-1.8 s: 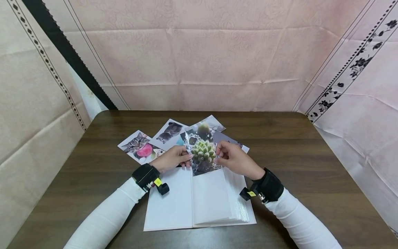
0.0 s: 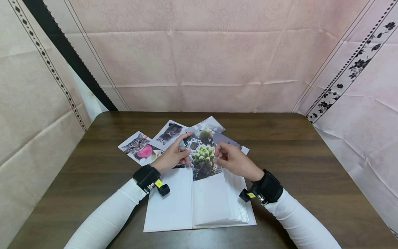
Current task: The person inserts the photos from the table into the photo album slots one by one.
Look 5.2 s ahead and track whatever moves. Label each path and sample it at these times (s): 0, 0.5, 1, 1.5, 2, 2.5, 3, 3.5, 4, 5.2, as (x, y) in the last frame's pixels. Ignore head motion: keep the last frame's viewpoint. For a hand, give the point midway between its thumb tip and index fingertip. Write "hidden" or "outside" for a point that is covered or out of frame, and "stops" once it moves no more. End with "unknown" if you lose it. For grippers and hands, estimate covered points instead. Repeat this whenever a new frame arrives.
green succulent photo: (203, 155) (204, 158) (205, 161) (205, 164) (206, 166) (206, 168) (206, 171) (207, 175) (207, 178) (208, 185)
left hand: (190, 141) (191, 143) (192, 145) (194, 148) (194, 149) (194, 150) (194, 152) (195, 154) (195, 155) (194, 160)
right hand: (214, 160) (214, 160) (214, 160) (214, 160) (214, 160) (212, 150) (212, 152) (212, 154) (211, 155) (212, 159)

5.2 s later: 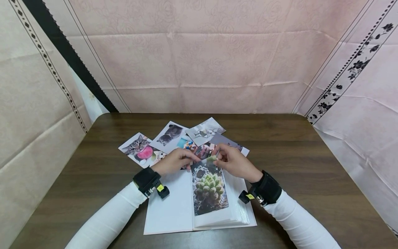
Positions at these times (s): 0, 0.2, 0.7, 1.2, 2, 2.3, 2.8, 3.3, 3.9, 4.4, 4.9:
green succulent photo: (208, 185) (209, 187) (209, 189) (210, 191) (209, 192) (208, 191) (205, 190) (201, 189) (193, 188) hidden hidden
left hand: (194, 160) (195, 161) (196, 163) (196, 164) (201, 161) (203, 159) (202, 161) (198, 162) (191, 163) (185, 162) (180, 162)

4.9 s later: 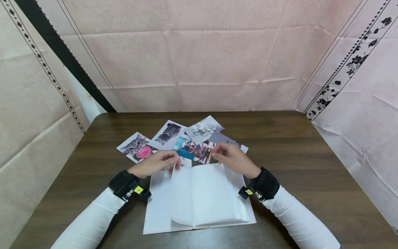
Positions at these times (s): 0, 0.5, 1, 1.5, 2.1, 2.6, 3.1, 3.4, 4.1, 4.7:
gray cat photo with gray backdrop: (225, 142) (225, 142) (225, 142) (225, 146) (226, 146) (229, 146) (230, 145) (231, 144) (233, 136) (221, 136)
left hand: (178, 161) (176, 163) (173, 167) (172, 168) (173, 169) (173, 169) (172, 169) (171, 171) stops
right hand: (211, 155) (220, 152) (229, 151) (230, 152) (234, 151) (237, 151) (238, 147) (240, 145) (244, 135) (233, 137)

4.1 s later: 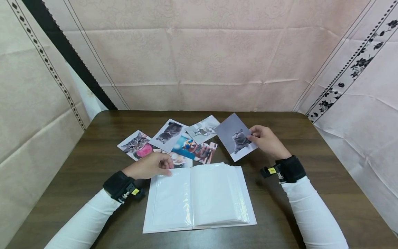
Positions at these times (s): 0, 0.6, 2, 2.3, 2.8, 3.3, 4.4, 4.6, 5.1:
gray cat photo with gray backdrop: (236, 137) (224, 136) (197, 139) (191, 141) (186, 141) (182, 143) (176, 144) stops
left hand: (171, 171) (170, 171) (169, 169) (168, 170) (167, 170) (167, 169) (163, 168) stops
right hand: (246, 136) (235, 138) (209, 148) (204, 149) (199, 147) (196, 148) (190, 150) stops

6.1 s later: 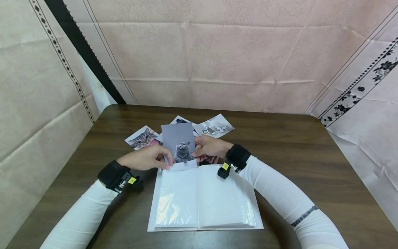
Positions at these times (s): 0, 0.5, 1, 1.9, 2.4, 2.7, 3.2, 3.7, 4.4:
gray cat photo with gray backdrop: (179, 147) (178, 148) (179, 148) (180, 150) (181, 151) (180, 152) (180, 155) stops
right hand: (191, 153) (191, 154) (191, 154) (188, 134) (182, 131) (179, 130) (180, 133) stops

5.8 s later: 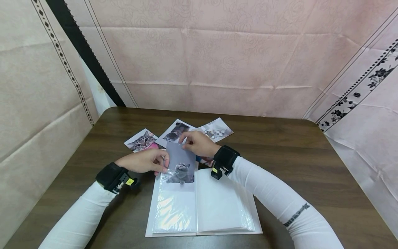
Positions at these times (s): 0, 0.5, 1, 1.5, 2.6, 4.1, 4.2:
gray cat photo with gray backdrop: (180, 167) (180, 170) (181, 173) (180, 177) (179, 185) (178, 197) (178, 198)
right hand: (179, 145) (180, 149) (181, 152) (181, 155) (180, 163) (179, 169) (178, 168)

